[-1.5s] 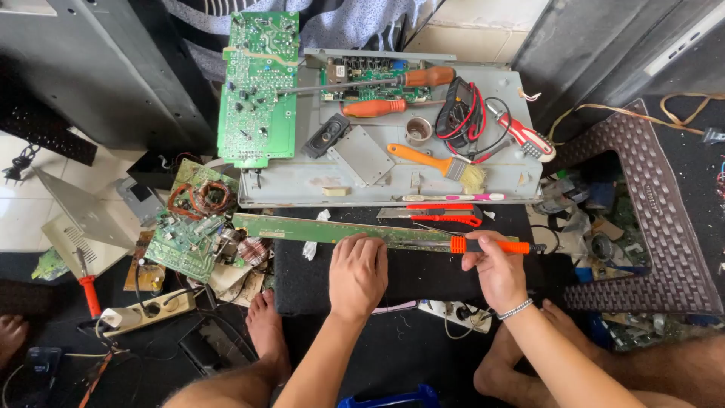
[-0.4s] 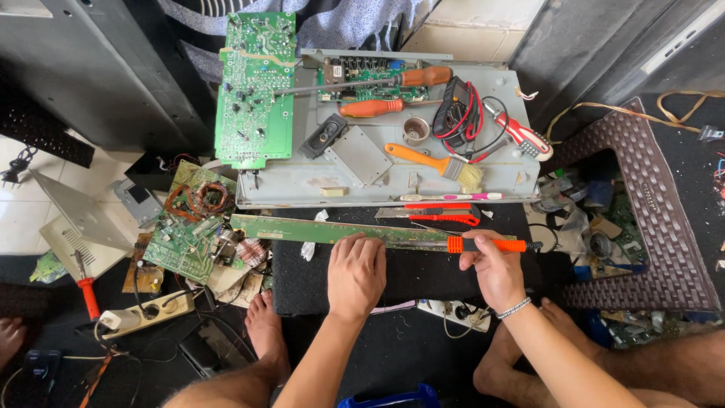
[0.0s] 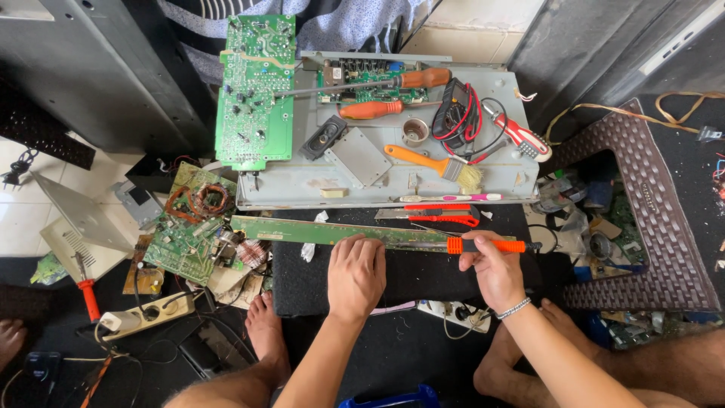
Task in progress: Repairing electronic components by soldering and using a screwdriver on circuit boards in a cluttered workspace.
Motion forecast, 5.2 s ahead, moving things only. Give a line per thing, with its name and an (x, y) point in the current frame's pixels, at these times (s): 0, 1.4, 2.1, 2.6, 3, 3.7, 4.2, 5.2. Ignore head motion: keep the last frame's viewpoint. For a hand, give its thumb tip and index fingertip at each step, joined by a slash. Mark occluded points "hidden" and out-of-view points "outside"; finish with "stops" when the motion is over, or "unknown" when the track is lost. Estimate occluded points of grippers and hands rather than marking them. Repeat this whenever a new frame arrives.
orange-handled soldering iron: (462, 245) (462, 243) (461, 243) (459, 231) stops
right hand: (479, 237)/(464, 235) (480, 232)/(466, 232) (481, 230)/(464, 233) (474, 217)/(463, 229) stops

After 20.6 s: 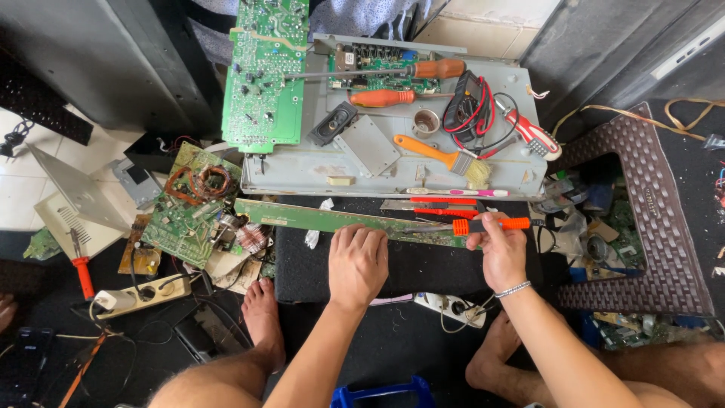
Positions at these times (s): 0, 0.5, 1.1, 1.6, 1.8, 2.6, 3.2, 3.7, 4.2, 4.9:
orange-handled soldering iron: (468, 227) (468, 227) (469, 227) (470, 228) (473, 226) (667, 210) (638, 204) (540, 226) (473, 249) (472, 250)
left hand: (384, 234)/(383, 235) (385, 235)/(384, 235) (391, 233)/(390, 233) (392, 232)/(390, 231) (392, 232)/(390, 231) (388, 238)/(388, 234) (394, 240)/(394, 235) (393, 238)/(392, 233) (399, 234)/(398, 235) (401, 234)/(400, 235)
right hand: (486, 216)/(476, 220) (487, 216)/(478, 219) (488, 216)/(479, 219) (488, 216)/(480, 219) (493, 216)/(483, 220) (710, 225)/(677, 221) (651, 212)/(649, 203) (564, 233)/(556, 222) (491, 242)/(476, 239) (488, 243)/(475, 241)

